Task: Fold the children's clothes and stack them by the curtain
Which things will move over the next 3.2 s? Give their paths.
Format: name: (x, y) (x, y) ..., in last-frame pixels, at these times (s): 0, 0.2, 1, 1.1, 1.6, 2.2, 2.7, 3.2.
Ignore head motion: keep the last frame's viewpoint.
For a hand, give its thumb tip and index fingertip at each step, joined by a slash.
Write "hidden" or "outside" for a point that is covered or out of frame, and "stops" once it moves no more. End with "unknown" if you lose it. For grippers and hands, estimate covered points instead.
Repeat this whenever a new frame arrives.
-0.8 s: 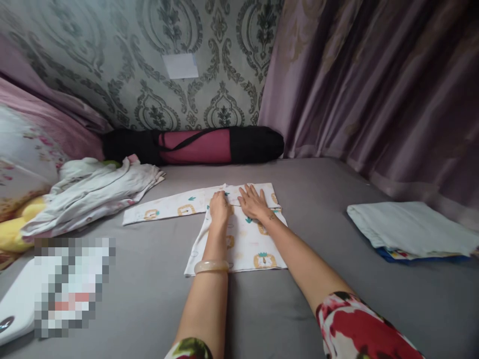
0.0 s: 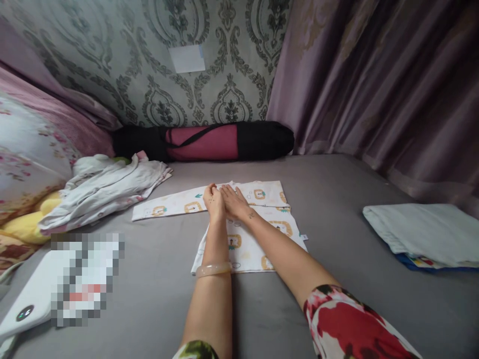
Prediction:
left hand: (212, 189)/(215, 183) (214, 188)/(217, 184) (230, 194)/(230, 188) (231, 194)/(231, 188) (232, 195)/(232, 189) (233, 199)/(234, 194) (234, 200)/(236, 197) (199, 200)/(199, 194)
right hand: (220, 203)/(220, 189) (221, 205)/(219, 189) (243, 189)/(248, 180) (251, 188)/(258, 179) (259, 187)/(266, 179) (260, 212)/(261, 197) (291, 275)/(278, 248) (298, 288)/(301, 298)

